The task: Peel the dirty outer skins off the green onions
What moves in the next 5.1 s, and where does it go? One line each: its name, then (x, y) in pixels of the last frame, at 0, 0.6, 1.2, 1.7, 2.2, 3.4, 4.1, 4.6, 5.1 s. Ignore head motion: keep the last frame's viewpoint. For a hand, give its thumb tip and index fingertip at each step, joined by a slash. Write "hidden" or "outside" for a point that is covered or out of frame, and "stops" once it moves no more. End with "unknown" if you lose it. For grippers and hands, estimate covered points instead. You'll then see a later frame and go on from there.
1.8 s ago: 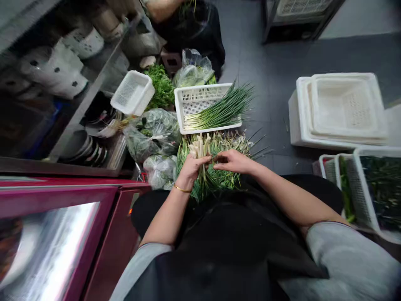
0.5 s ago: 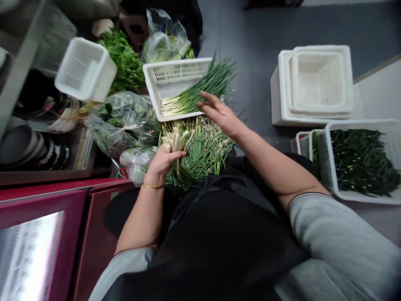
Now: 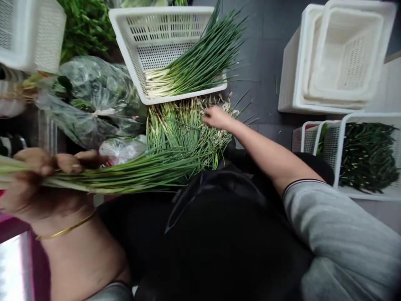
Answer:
bunch of peeled green onions: (94, 177) (102, 166) (188, 165) (177, 162) (181, 158) (165, 165) hidden hidden hidden
left hand: (58, 164)/(66, 173) (94, 150)/(98, 151) (202, 162)/(196, 160) (189, 167)/(182, 152) (193, 170)/(186, 155) (177, 171)/(172, 160) unknown
right hand: (201, 121)/(203, 122) (220, 151)/(224, 154) (204, 188)/(214, 195) (195, 166)/(194, 151) (185, 151)/(191, 144) (296, 59)/(293, 75) (165, 63)/(159, 63) (207, 145)/(208, 144) (206, 135)/(203, 131)

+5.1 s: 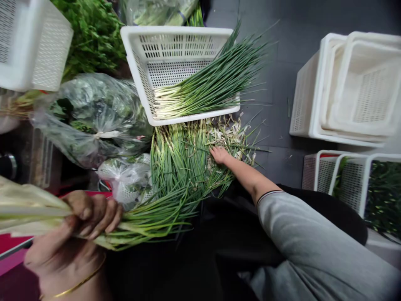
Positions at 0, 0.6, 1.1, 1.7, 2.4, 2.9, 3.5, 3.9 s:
bunch of peeled green onions: hidden (128, 198) (107, 216) (223, 54) (207, 83) (207, 83) hidden hidden
bunch of unpeeled green onions: hidden hidden hidden hidden hidden hidden (202, 163) (195, 266)
right hand: (213, 158)/(210, 153) (38, 199)/(32, 144) (38, 223)/(50, 179) (188, 75)/(187, 65) (201, 128)/(207, 125) (204, 128)/(206, 128) (191, 156)/(194, 150) unknown

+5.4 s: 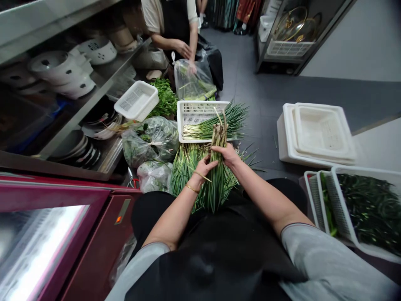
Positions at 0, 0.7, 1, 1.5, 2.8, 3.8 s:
bunch of unpeeled green onions: (217, 163) (233, 162) (224, 161) (262, 158) (253, 156) (263, 152)
small bunch of peeled green onions: hidden (213, 156) (213, 151) (210, 155) (229, 154) (228, 166)
left hand: (220, 162)/(217, 157) (217, 150)/(212, 150) (215, 146)/(212, 145) (208, 162)/(205, 159) (228, 160)/(224, 160) (232, 170)/(227, 172)
right hand: (211, 147)/(214, 145) (233, 145)/(234, 143) (219, 155)/(220, 149) (250, 146)/(255, 145) (246, 143)/(246, 138) (257, 141)/(258, 141)

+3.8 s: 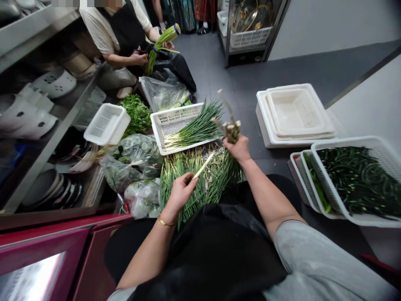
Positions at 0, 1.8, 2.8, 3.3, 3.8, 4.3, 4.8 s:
bunch of unpeeled green onions: (233, 150) hidden (207, 164) (208, 165) (208, 164) (204, 165) (244, 164)
small bunch of peeled green onions: (197, 175) (183, 160) (194, 164) (189, 161) (191, 168) (183, 166) (167, 165)
left hand: (201, 178)/(198, 181) (187, 159)/(182, 156) (199, 155)/(198, 150) (195, 157)/(195, 155) (201, 166)/(197, 165) (195, 159)/(193, 161) (176, 152)/(173, 154)

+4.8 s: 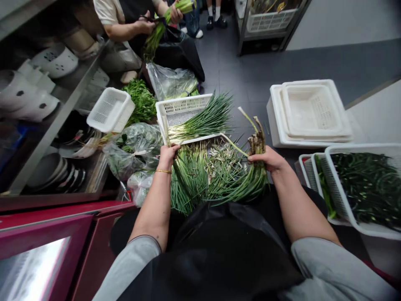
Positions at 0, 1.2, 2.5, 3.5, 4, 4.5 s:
bunch of unpeeled green onions: (258, 165) (228, 161) (237, 167) (242, 168) (249, 167) (229, 164)
small bunch of peeled green onions: (174, 159) (195, 167) (189, 155) (187, 154) (169, 156) (194, 160)
left hand: (184, 146)/(180, 147) (207, 159)/(202, 158) (200, 149)/(197, 151) (199, 144)/(200, 147) (184, 146)/(181, 150) (204, 148)/(206, 152)
right hand: (246, 160)/(247, 157) (221, 149)/(222, 143) (226, 165)/(226, 160) (235, 174)/(232, 168) (241, 172)/(237, 166) (218, 162)/(218, 156)

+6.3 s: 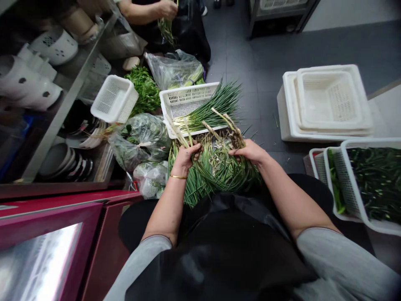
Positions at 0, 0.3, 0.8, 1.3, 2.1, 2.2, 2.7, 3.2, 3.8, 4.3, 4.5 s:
bunch of unpeeled green onions: (241, 156) (233, 157) (247, 156) (242, 153) (253, 157) (264, 154) (230, 155) (231, 155) (235, 150) (223, 156) (247, 154)
small bunch of peeled green onions: (191, 155) (207, 152) (188, 152) (201, 153) (198, 162) (194, 165) (212, 167) (203, 164) (189, 153) (198, 161) (189, 164)
left hand: (205, 145)/(201, 145) (224, 148)/(218, 149) (200, 144)/(197, 146) (214, 148)/(211, 144) (209, 161)/(209, 160) (205, 162)/(206, 160) (222, 170)/(221, 166) (215, 160)/(215, 157) (202, 147)/(200, 147) (212, 160)/(210, 153) (204, 164)/(203, 159)
right hand: (226, 154)/(233, 153) (219, 154)/(225, 152) (237, 161)/(244, 157) (232, 151)/(236, 150) (245, 155)/(240, 149) (256, 145)/(249, 139) (218, 150)/(219, 145) (224, 147)/(222, 139) (219, 147)/(220, 145) (214, 154)/(221, 154) (239, 140)/(240, 141)

